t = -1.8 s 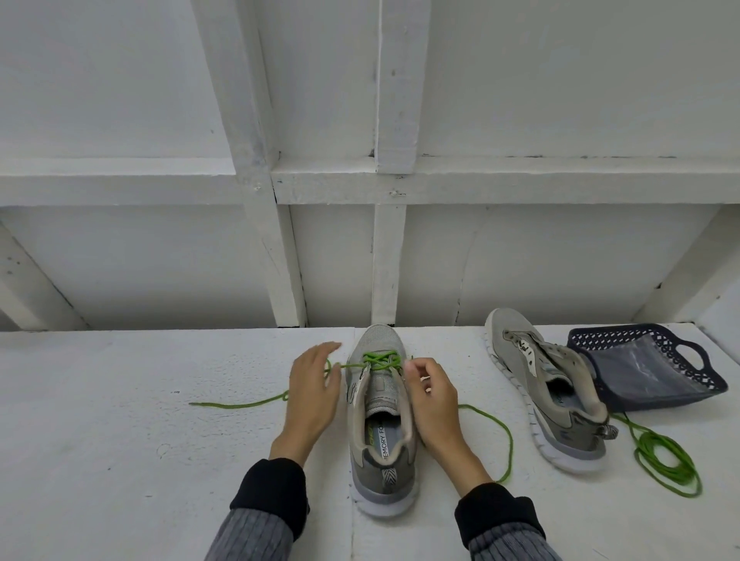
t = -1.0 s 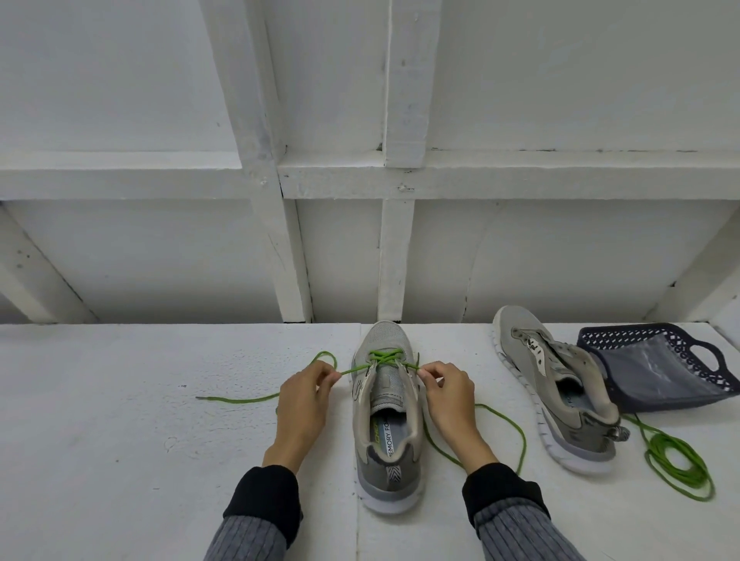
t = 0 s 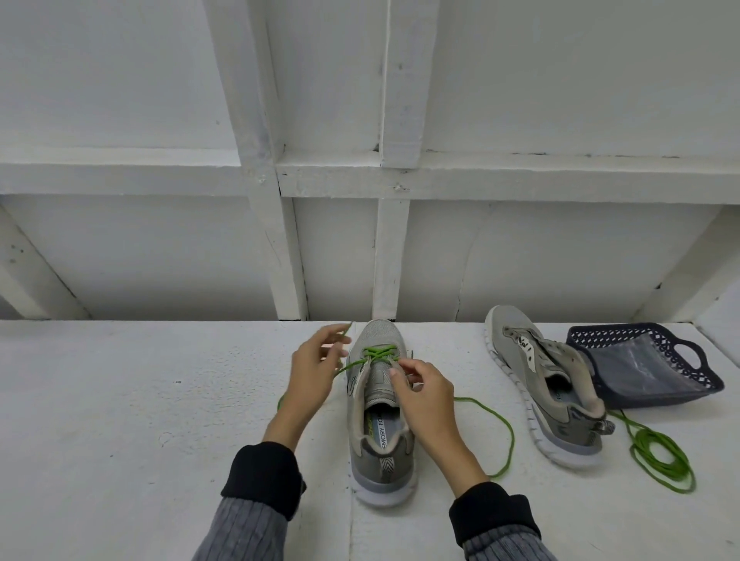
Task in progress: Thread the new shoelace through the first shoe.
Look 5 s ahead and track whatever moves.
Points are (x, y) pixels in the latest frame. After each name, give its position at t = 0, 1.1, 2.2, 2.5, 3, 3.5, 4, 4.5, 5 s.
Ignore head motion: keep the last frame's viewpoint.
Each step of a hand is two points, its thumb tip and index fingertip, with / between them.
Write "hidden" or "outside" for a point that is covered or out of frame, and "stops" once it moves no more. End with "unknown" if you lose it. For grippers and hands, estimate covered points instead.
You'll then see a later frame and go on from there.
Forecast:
grey sneaker: (380, 414) (397, 417) (397, 417) (397, 416) (399, 420) (380, 407) stops
green shoelace: (378, 354) (390, 353) (391, 351) (391, 351) (397, 361) (382, 349) stops
left hand: (340, 343)/(352, 331) (395, 365)/(395, 368) (397, 364)/(402, 370) (404, 361)/(408, 364) (383, 373)/(379, 382) (353, 358)/(354, 368) stops
right hand: (392, 368)/(396, 359) (418, 366)/(413, 381) (425, 354)/(404, 367) (412, 358)/(403, 358) (444, 354)/(437, 356) (443, 374)/(434, 379) (405, 362)/(398, 357) (440, 305)/(433, 309) (412, 348)/(410, 359)

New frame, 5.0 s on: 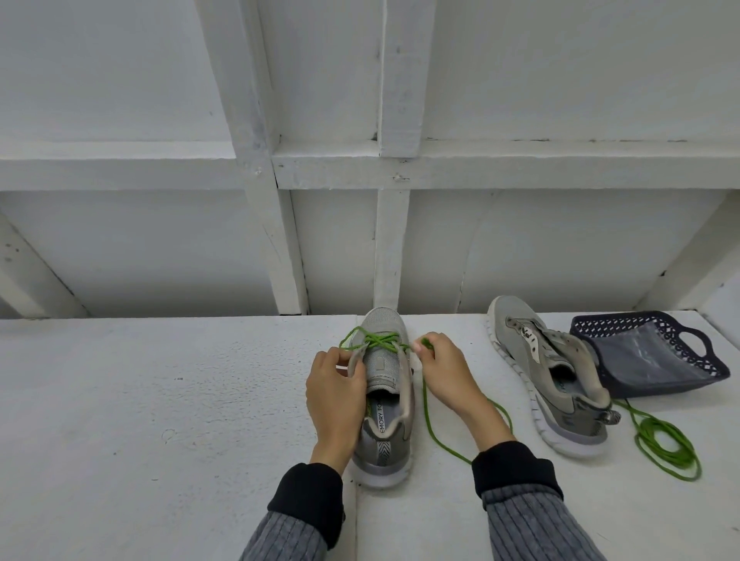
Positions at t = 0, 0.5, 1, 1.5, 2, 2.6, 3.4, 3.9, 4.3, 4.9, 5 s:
left hand: (358, 352)/(358, 363) (358, 352)/(357, 365) (356, 354)/(354, 364) (359, 353)/(357, 360) (360, 351)/(357, 359) (359, 350)/(357, 360) (349, 352)/(361, 349) (345, 342)/(360, 348) (340, 343)/(346, 350) (352, 346)/(358, 349) (349, 345)/(355, 353)
right hand: (414, 341)/(412, 352) (408, 345)/(412, 364) (428, 329)/(420, 343) (422, 357)/(422, 360) (446, 347)/(435, 344) (417, 357)/(423, 359) (372, 345)/(369, 349) (360, 343)/(359, 345) (385, 356)/(397, 341) (392, 356)/(401, 353) (392, 357)/(401, 353)

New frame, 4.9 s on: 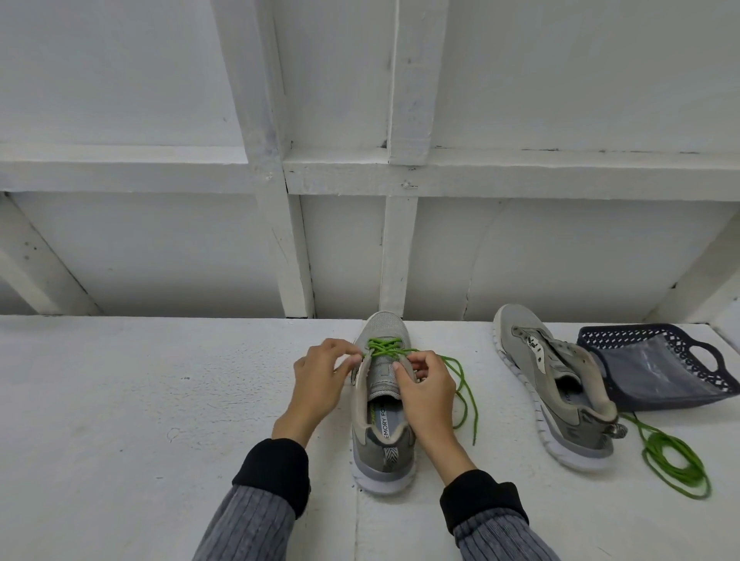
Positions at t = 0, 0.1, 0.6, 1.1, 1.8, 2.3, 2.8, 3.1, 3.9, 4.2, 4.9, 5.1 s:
left hand: (356, 350)/(363, 354) (354, 349)/(359, 358) (348, 348)/(354, 334) (281, 359)/(288, 358) (305, 357)/(313, 361) (357, 353)/(367, 352) (358, 355)/(368, 362) stops
right hand: (396, 362)/(405, 359) (396, 362)/(405, 359) (397, 361)/(406, 360) (400, 361)/(407, 360) (403, 361)/(408, 362) (421, 364)/(414, 346) (407, 365)/(404, 374) (435, 347)/(427, 351) (431, 359)/(432, 382) (497, 327)/(490, 342) (414, 340)/(422, 342) (390, 345)/(391, 353)

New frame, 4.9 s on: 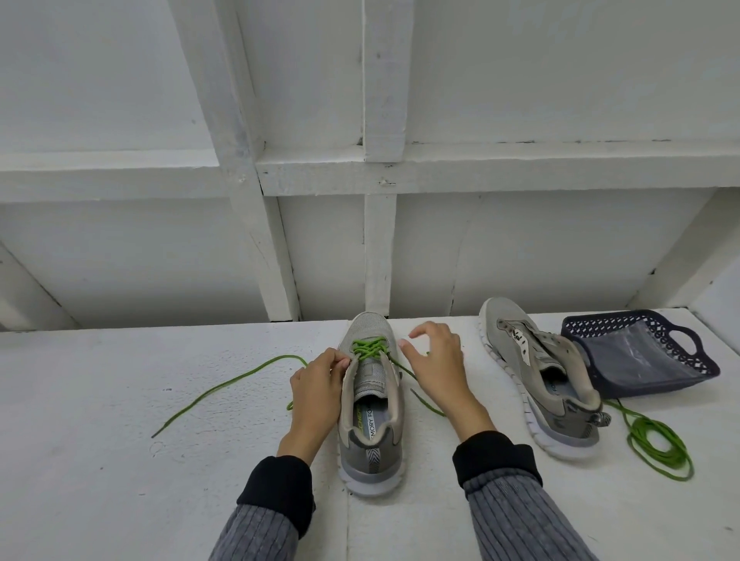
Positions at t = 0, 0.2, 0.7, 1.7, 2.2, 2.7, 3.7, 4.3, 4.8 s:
left hand: (342, 359)/(352, 368) (341, 360)/(351, 368) (342, 359)/(353, 368) (342, 359)/(353, 368) (342, 359)/(352, 368) (342, 359)/(353, 368) (334, 361)/(344, 368) (232, 394)/(225, 379) (282, 340)/(287, 341)
right hand: (399, 339)/(408, 340) (376, 345)/(377, 353) (390, 296)/(378, 302) (424, 347)/(426, 329) (395, 339)/(381, 334) (403, 286)/(401, 289) (396, 354)/(392, 364) (389, 348)/(381, 341) (395, 353)/(384, 350)

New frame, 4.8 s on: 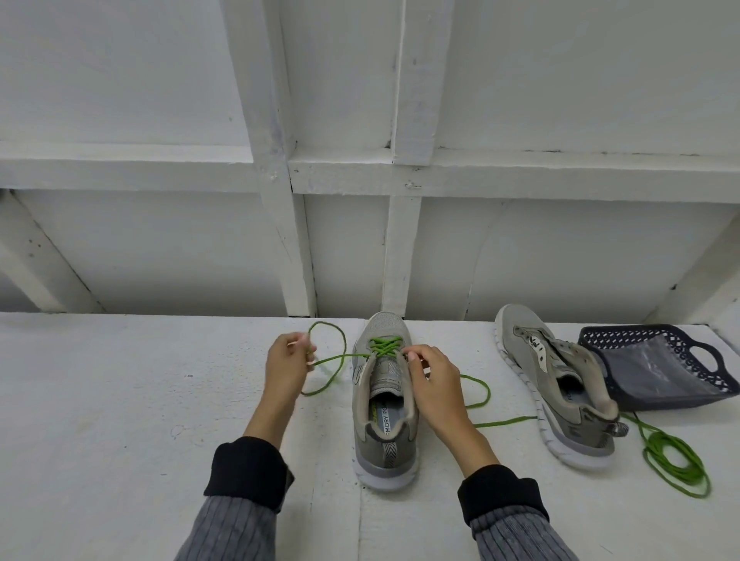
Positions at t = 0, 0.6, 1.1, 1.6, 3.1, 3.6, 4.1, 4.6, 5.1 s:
left hand: (303, 334)/(307, 335) (370, 322)/(371, 312) (360, 339)/(356, 319) (379, 335)/(386, 337) (398, 355)/(404, 342) (375, 363)/(365, 358) (371, 368)/(374, 349) stops
right hand: (413, 352)/(402, 349) (384, 351)/(385, 332) (413, 337)/(409, 337) (409, 337)/(413, 335) (420, 352)/(415, 356) (418, 370)/(414, 380) (418, 361)/(419, 374) (433, 349)/(429, 362) (426, 392)/(421, 404)

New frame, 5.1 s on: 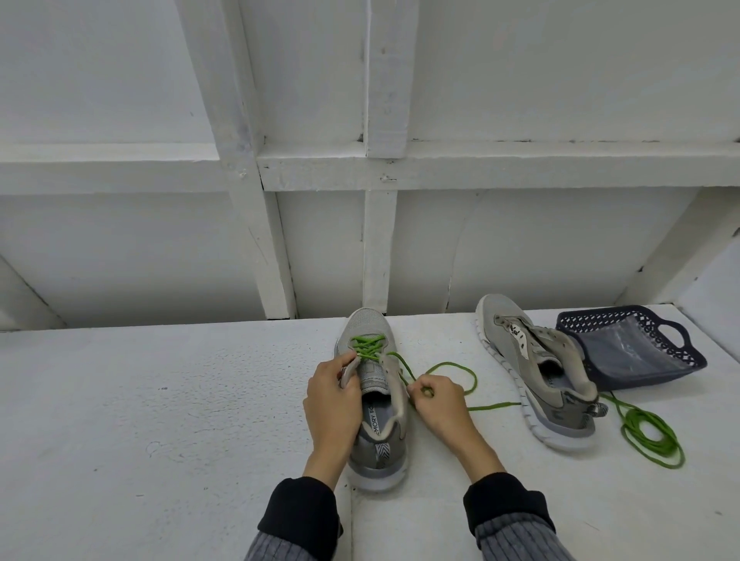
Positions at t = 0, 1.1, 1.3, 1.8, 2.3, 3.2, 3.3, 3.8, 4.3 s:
left hand: (353, 363)/(358, 349) (362, 359)/(359, 353) (363, 357)/(359, 358) (346, 354)/(353, 362) (338, 359)/(350, 374) (342, 359)/(352, 365) (338, 356)/(350, 369) (342, 355)/(348, 360) (297, 352)/(304, 359)
right hand: (412, 387)/(407, 399) (457, 338)/(450, 332) (440, 332)/(435, 322) (378, 340)/(373, 343) (359, 351)/(360, 351) (354, 351)/(359, 352) (353, 352)/(358, 353) (350, 353)/(352, 355) (379, 364)/(391, 362)

